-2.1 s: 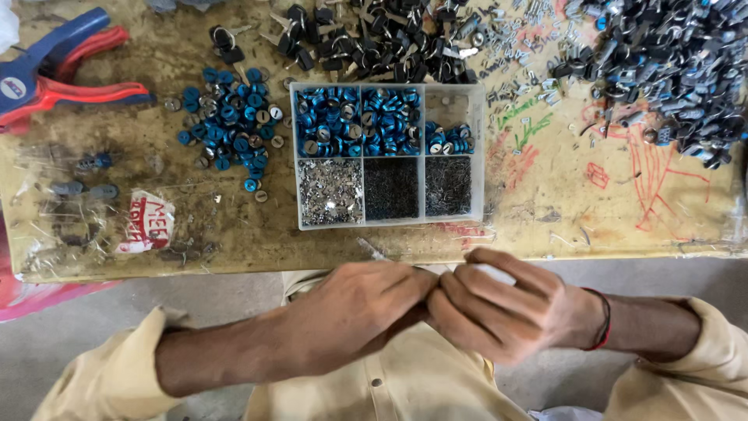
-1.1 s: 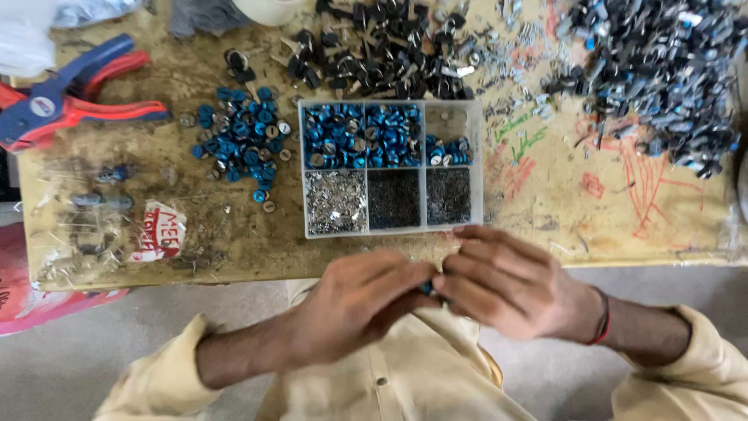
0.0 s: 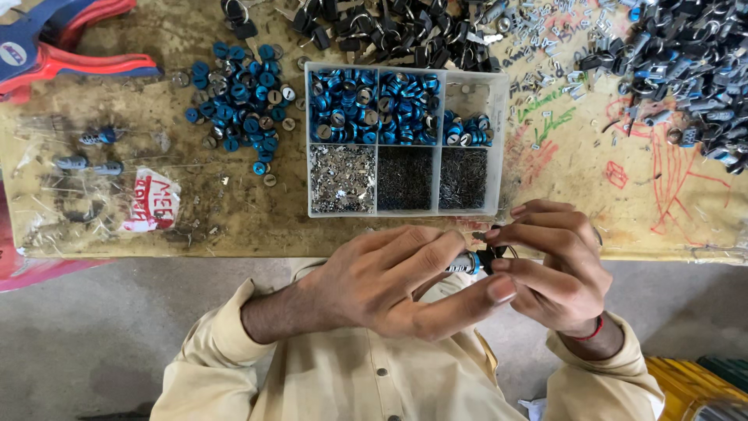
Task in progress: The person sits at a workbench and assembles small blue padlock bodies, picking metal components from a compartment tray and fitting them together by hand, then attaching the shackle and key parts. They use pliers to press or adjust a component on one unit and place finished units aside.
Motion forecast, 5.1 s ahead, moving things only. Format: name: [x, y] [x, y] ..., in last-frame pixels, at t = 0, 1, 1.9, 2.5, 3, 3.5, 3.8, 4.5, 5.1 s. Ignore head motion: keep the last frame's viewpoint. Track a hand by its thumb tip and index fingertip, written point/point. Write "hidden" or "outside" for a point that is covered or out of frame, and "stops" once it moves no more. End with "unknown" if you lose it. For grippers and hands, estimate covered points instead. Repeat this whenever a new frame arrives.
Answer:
blue-capped lock cylinder with black keys: [476, 262] [459, 250] [648, 140] [571, 171] [494, 222] [408, 207] [421, 203] [431, 206] [444, 214]
small silver metal sleeve: hidden hidden hidden hidden hidden hidden hidden [610, 112] [466, 200]
left hand: [469, 274]/[508, 289] [455, 254]/[484, 250] [387, 199]/[385, 163] [444, 210]/[459, 170] [485, 231]/[501, 196] [406, 202]/[425, 200] [414, 197]/[420, 190] [420, 199]/[436, 194] [434, 207]/[446, 183]
right hand: [481, 266]/[501, 256] [471, 252]/[503, 245] [635, 130]/[652, 120] [607, 178]/[580, 166] [533, 241]/[498, 220] [604, 215]/[593, 210] [640, 214]/[638, 213] [619, 115]/[628, 115] [467, 206]/[475, 187]

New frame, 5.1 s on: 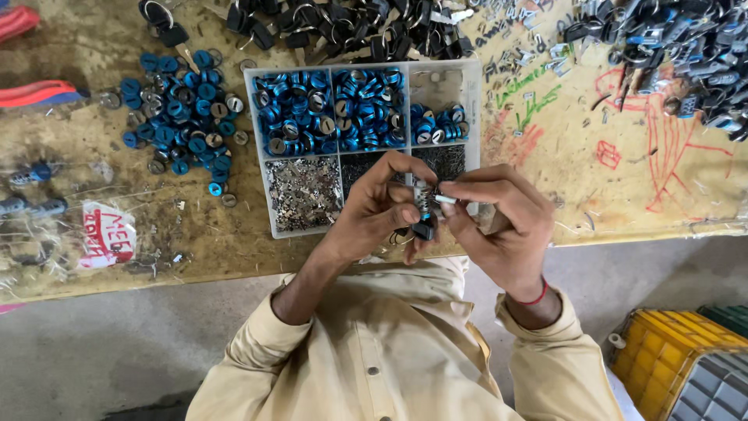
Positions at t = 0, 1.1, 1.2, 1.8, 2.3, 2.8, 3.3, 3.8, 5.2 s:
blue-capped lock cylinder with black keys: [424, 214] [427, 204] [427, 203] [427, 184] [422, 182] [417, 177] [421, 169] [425, 169] [419, 165]
small silver metal sleeve: [445, 199] [436, 187] [436, 187] [444, 177] [438, 183] [440, 178] [442, 174] [444, 170] [428, 165]
left hand: [413, 209]/[425, 179] [422, 200]/[430, 169] [423, 199]/[431, 168] [414, 197]/[437, 153] [415, 186]/[444, 161] [408, 190]/[443, 150] [413, 175]/[441, 141] [417, 173]/[442, 144] [415, 179]/[439, 139]
right hand: [448, 203]/[453, 185] [450, 196]/[445, 178] [451, 193]/[448, 176] [455, 186]/[454, 168] [450, 189]/[448, 177] [442, 184]/[437, 170] [454, 178]/[458, 167] [452, 172]/[457, 163] [433, 173]/[435, 171]

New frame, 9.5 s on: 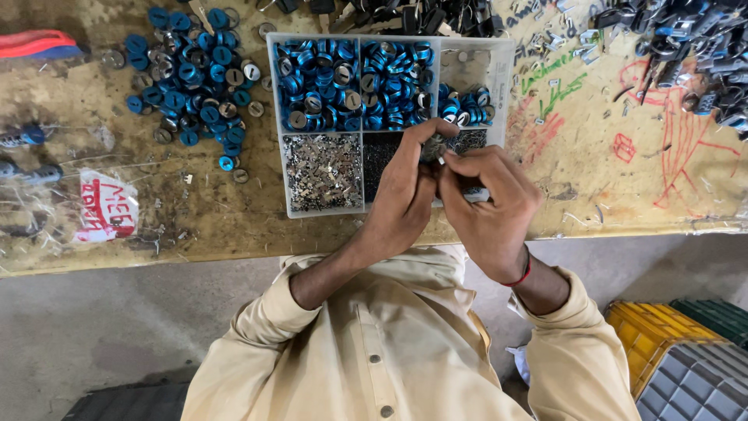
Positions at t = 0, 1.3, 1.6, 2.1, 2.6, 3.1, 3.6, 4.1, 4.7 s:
blue-capped lock cylinder with black keys: [432, 151] [432, 154] [434, 168] [475, 201] [452, 205] [443, 222] [437, 218] [424, 224] [427, 225]
small silver metal sleeve: [441, 160] [439, 167] [520, 168] [621, 91] stops
left hand: [424, 170]/[445, 125] [419, 172]/[444, 135] [437, 176]/[443, 144] [477, 220]/[463, 179] [441, 213]/[446, 198] [438, 222]/[443, 218] [434, 225]/[447, 207] [419, 228]/[432, 209] [421, 231]/[433, 218]
right hand: [446, 163]/[454, 159] [447, 168]/[456, 163] [524, 173]/[540, 176] [527, 194]/[534, 164] [464, 220]/[480, 203] [476, 248]/[460, 215] [465, 236]/[457, 218] [456, 235]/[456, 215] [467, 238]/[448, 217]

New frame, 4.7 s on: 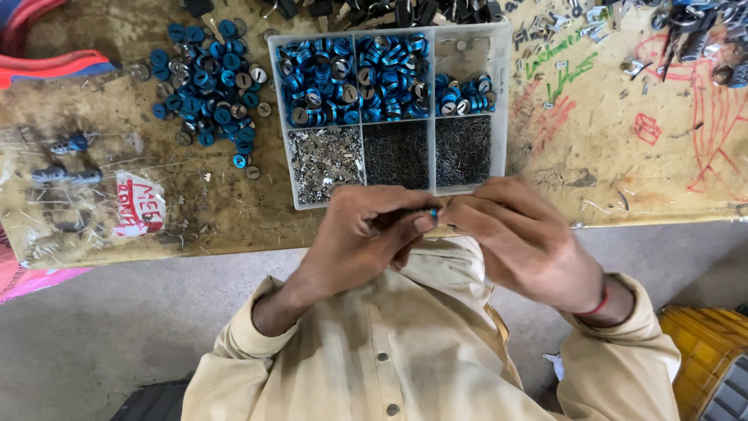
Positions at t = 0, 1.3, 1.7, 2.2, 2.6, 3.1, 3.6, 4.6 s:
blue-capped lock cylinder with black keys: [434, 215] [448, 243] [454, 245] [453, 248] [446, 233] [449, 231] [468, 239] [461, 256]
small silver metal sleeve: [633, 67] [633, 67] [633, 67] [633, 67] [633, 67] [645, 73] [601, 116] [462, 251]
left hand: [427, 221]/[440, 208] [442, 271]/[449, 224] [447, 285]/[455, 226] [443, 288]/[454, 229] [438, 253]/[441, 219] [440, 246]/[449, 218] [458, 260]/[463, 224] [460, 282]/[455, 243]
right hand: [477, 228]/[452, 205] [472, 237]/[466, 227] [477, 226]/[474, 224] [472, 225]/[473, 229] [457, 240]/[474, 218] [643, 85]/[648, 72] [571, 224]/[555, 215] [480, 254]/[472, 234]

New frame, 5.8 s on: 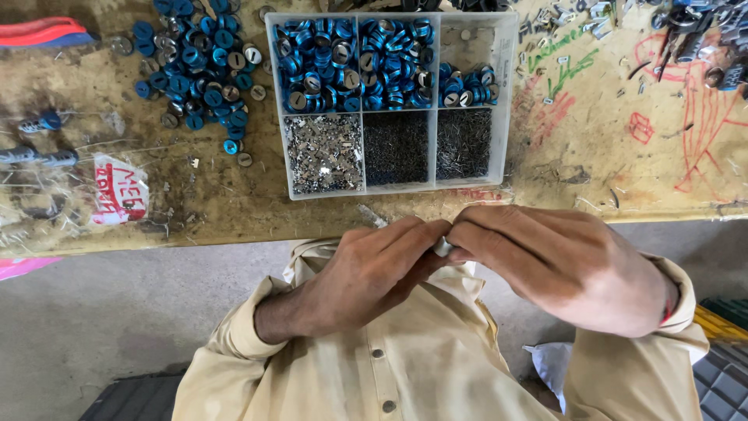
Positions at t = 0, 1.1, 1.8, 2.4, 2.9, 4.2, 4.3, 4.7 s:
blue-capped lock cylinder with black keys: [445, 250] [440, 220] [438, 215] [437, 208] [574, 146] [515, 182] [509, 183] [491, 195]
small silver metal sleeve: [443, 247] [427, 221] [423, 219] [447, 204] [589, 127] [604, 81] stops
left hand: [444, 262]/[446, 223] [431, 231]/[441, 193] [421, 227]/[442, 200] [451, 210]/[467, 185] [581, 155]/[588, 151] [511, 179]/[523, 170] [502, 177]/[514, 168] [481, 191]/[500, 182]
right hand: [474, 265]/[467, 230] [485, 255]/[444, 215] [484, 240]/[436, 217] [483, 223]/[465, 204] [605, 160]/[601, 129] [514, 196]/[529, 168] [502, 198]/[521, 171] [494, 211]/[507, 178]

